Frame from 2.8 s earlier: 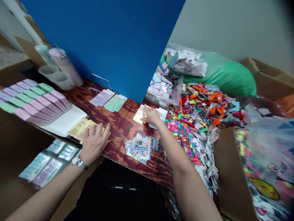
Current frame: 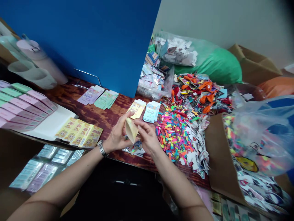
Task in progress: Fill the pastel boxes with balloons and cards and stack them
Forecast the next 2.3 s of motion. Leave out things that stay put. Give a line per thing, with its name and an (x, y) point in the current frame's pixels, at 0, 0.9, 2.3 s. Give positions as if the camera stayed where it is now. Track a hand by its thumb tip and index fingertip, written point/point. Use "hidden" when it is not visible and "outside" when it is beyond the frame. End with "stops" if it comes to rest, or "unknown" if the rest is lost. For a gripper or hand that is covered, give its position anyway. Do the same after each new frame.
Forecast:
yellow pastel box: (131, 130) (131, 126) (145, 136)
small printed card: hidden (148, 126) (147, 136)
right hand: (140, 126)/(138, 121) (158, 126)/(151, 122) (198, 144)/(195, 144)

